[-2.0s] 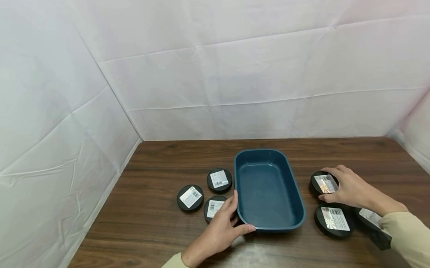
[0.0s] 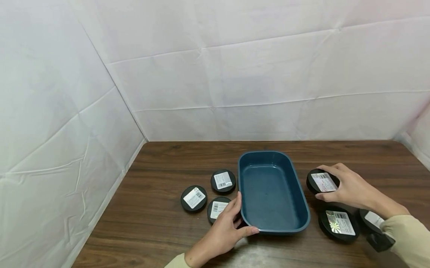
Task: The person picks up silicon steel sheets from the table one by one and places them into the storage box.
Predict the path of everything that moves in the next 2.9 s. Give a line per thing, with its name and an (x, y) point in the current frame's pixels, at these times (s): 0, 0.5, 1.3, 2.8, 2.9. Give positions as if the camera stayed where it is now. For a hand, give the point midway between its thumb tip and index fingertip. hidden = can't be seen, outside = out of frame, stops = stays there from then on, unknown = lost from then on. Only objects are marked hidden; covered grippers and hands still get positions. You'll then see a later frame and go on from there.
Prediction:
black round disc with white barcode label: (323, 182) (321, 180) (319, 178) (311, 172) (310, 171)
right hand: (314, 179) (312, 177) (309, 176) (304, 170) (302, 169)

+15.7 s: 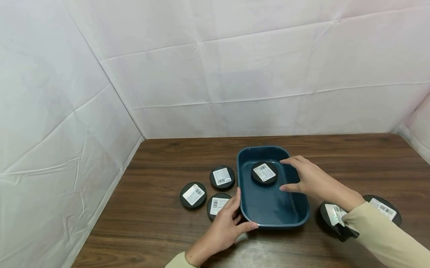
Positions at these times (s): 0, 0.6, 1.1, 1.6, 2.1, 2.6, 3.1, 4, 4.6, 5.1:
right hand: (279, 173) (284, 176) (290, 179) (295, 184) (301, 188) (306, 192) (311, 195) (318, 203) (325, 208) (327, 210)

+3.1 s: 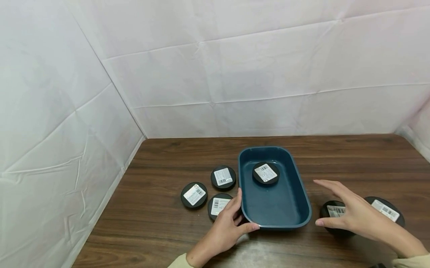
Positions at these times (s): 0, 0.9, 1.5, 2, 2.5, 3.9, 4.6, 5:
right hand: (313, 196) (320, 204) (327, 209) (329, 211) (330, 213) stops

